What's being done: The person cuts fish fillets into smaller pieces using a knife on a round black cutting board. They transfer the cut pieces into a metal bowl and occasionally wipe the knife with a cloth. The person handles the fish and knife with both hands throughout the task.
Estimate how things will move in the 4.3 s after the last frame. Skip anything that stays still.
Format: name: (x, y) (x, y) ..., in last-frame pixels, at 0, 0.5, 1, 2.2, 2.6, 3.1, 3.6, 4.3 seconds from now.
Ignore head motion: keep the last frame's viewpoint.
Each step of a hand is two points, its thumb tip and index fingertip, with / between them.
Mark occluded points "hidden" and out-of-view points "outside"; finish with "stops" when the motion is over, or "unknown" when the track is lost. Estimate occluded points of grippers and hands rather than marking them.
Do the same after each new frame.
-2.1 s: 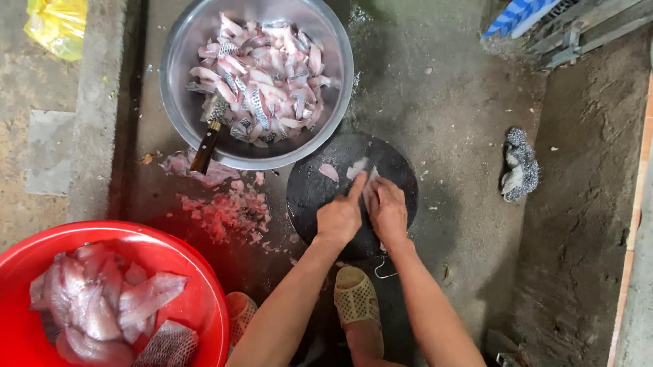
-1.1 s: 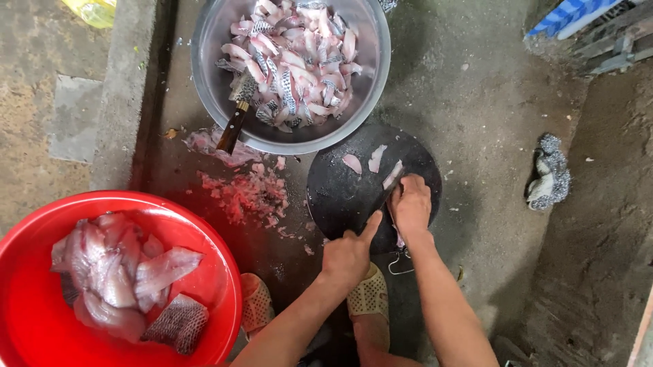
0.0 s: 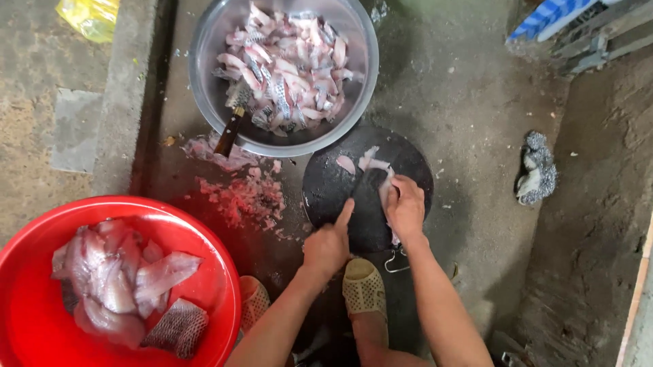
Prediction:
dark-bladed kitchen knife: (354, 192) (384, 176) (374, 212) (378, 207) (372, 214) (376, 193) (374, 173) (374, 225)
left hand: (341, 235)/(349, 198) (364, 215)/(377, 184) (354, 258)/(368, 226) (362, 259)/(370, 216) (356, 263)/(365, 225) (361, 236)/(372, 203) (362, 214)/(372, 179) (351, 270)/(370, 241)
right hand: (393, 188)/(391, 182) (391, 187)/(389, 180) (393, 191)/(394, 189) (393, 193)/(394, 190) (394, 191)/(394, 188) (393, 191)/(393, 189) (394, 199)/(398, 190) (397, 199)/(397, 195)

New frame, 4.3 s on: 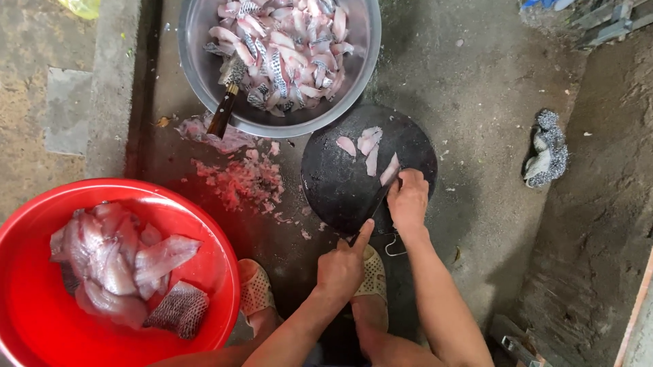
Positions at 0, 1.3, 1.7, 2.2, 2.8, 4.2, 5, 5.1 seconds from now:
dark-bladed kitchen knife: (374, 209) (376, 191) (382, 185) (386, 157) (375, 216) (387, 165) (379, 222) (379, 222)
partly cut fish fillet: (392, 178) (392, 176) (391, 182) (390, 185) (392, 184) (394, 189) stops
left hand: (351, 254)/(370, 225) (358, 236)/(370, 200) (362, 226)/(377, 196) (376, 194)/(385, 161) (348, 267)/(370, 233) (372, 207)/(383, 175) (349, 271)/(373, 240) (351, 271)/(373, 240)
right hand: (398, 182)/(399, 178) (398, 184)/(400, 179) (395, 181)/(395, 179) (394, 181)/(395, 178) (398, 188)/(398, 184) (394, 187)/(396, 183) (401, 195)/(402, 192) (401, 196)/(402, 193)

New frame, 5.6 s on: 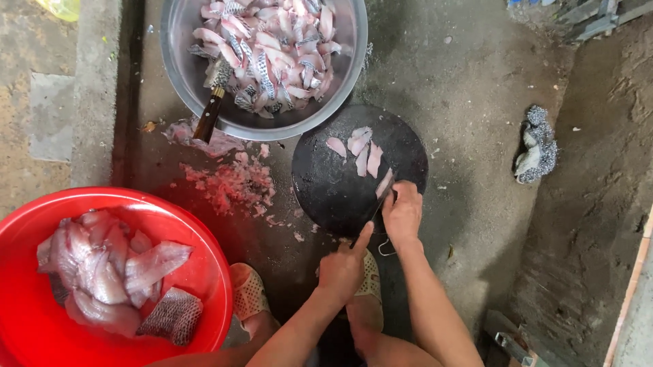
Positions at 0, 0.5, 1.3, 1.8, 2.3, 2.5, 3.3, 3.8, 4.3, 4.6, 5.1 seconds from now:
dark-bladed kitchen knife: (375, 211) (391, 187) (373, 226) (377, 221) (400, 179) (394, 187) (357, 187) (385, 183) (374, 171) (365, 210) (365, 223)
partly cut fish fillet: (387, 188) (387, 183) (389, 196) (387, 195) (404, 181) (403, 174) (399, 175) (400, 175) (382, 200) stops
left hand: (360, 255)/(369, 224) (373, 231)/(386, 194) (344, 272)/(366, 242) (357, 267)/(371, 233) (376, 227)/(392, 193) (372, 234)/(387, 198) (346, 234)/(353, 201) (359, 220)/(379, 192) (354, 212)/(370, 181) (348, 247)/(360, 219) (347, 267)/(359, 241)
right hand: (392, 193)/(394, 190) (390, 193)/(394, 191) (392, 203)/(393, 195) (392, 202)/(393, 201) (402, 193)/(409, 186) (400, 179)/(405, 173) (401, 181)/(414, 166) (396, 180)/(405, 172) (403, 193)/(400, 186) (387, 210)/(386, 205) (399, 199)/(401, 189)

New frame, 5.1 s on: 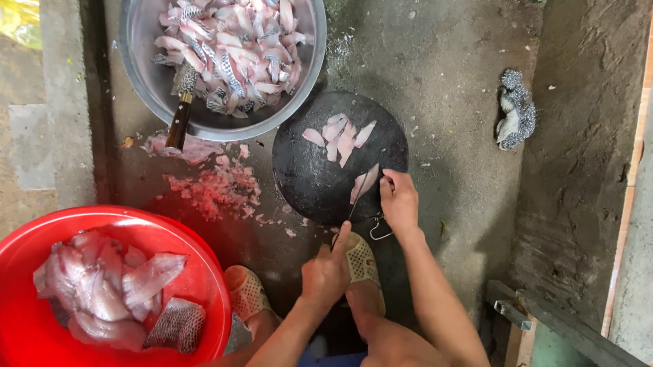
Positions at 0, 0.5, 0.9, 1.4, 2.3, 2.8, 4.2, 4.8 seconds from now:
dark-bladed kitchen knife: (352, 209) (359, 209) (359, 209) (364, 194) (366, 197) (368, 194) (294, 154) (343, 179)
partly cut fish fillet: (364, 183) (361, 186) (363, 186) (365, 183) (374, 168) (372, 168) hidden hidden
bunch of fish slices: (341, 137) (341, 137) (341, 137) (341, 137) (341, 137) (341, 137) (337, 139) (349, 150)
left hand: (340, 254)/(347, 227) (352, 260)/(356, 227) (355, 259)/(355, 222) (359, 242)/(360, 205) (352, 238)/(360, 204) (352, 237)/(362, 203) (288, 204)/(290, 170) (326, 224)/(338, 190)
right hand: (384, 181)/(385, 171) (375, 183)/(376, 176) (375, 182)/(377, 177) (377, 179)/(379, 172) (385, 171)/(392, 160) (381, 171)/(388, 163) (349, 114)/(353, 124) (377, 129)/(363, 138)

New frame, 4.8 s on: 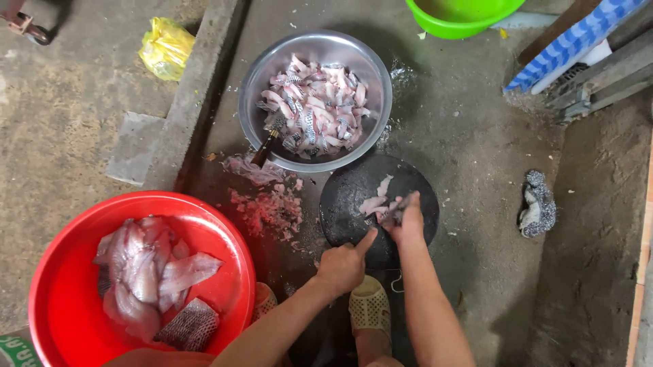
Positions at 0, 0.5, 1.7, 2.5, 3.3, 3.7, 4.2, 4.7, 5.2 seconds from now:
dark-bladed kitchen knife: (383, 222) (302, 204) (231, 154) (232, 160) (218, 152) (91, 163) outside outside outside
bunch of fish slices: (386, 207) (381, 167) (321, 101) stops
whole pink fish fillet: (190, 272) (190, 272) hidden hidden hidden hidden (201, 272) (192, 290) (249, 246)
left hand: (360, 258)/(377, 231) (276, 267)/(278, 216) (214, 237)/(208, 185) (219, 227)/(209, 180) (207, 233)/(200, 185) (126, 244)/(84, 194) outside outside (33, 314)/outside
right hand: (414, 193)/(400, 199) (409, 149)/(380, 151) (401, 207)/(395, 197) (386, 187)/(395, 184) (376, 155)/(376, 166) (346, 100)/(346, 98) (199, 264)/(207, 263) (166, 298)/(178, 301) (250, 267)/(261, 260)

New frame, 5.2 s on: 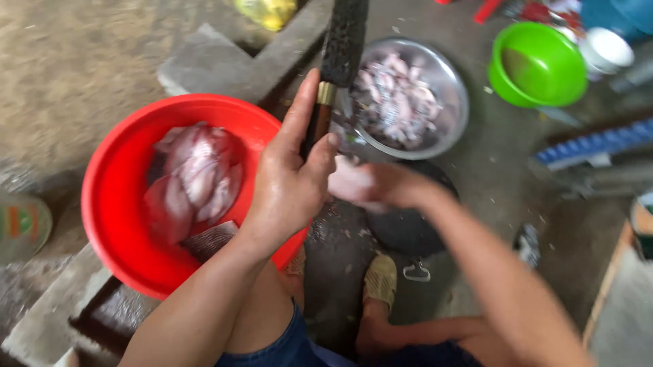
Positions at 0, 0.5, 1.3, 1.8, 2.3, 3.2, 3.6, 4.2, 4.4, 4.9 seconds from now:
dark-bladed kitchen knife: (340, 51) (399, 86) (372, 142) (368, 140) (396, 197) (402, 236) (417, 220) (462, 189) (433, 197) (410, 218)
whole pink fish fillet: (352, 181) (460, 241) (420, 216) (419, 218) (408, 219) (418, 213) stops
left hand: (329, 137)/(312, 75) (371, 153)/(370, 96) (342, 180)/(344, 147) (343, 176)/(343, 143) (381, 221)/(392, 198) (381, 267)/(396, 244) (399, 246)/(412, 224) (444, 210)/(450, 193) (416, 226)/(422, 206) (398, 246)/(404, 225)
right hand: (354, 197)/(357, 197) (472, 249)/(457, 248) (434, 207)/(435, 217) (431, 205)/(426, 200) (408, 249)/(407, 247) (413, 231)/(417, 223) (407, 235)/(416, 223) (410, 232)/(413, 226) (412, 229)/(413, 225) (416, 230)/(416, 226)

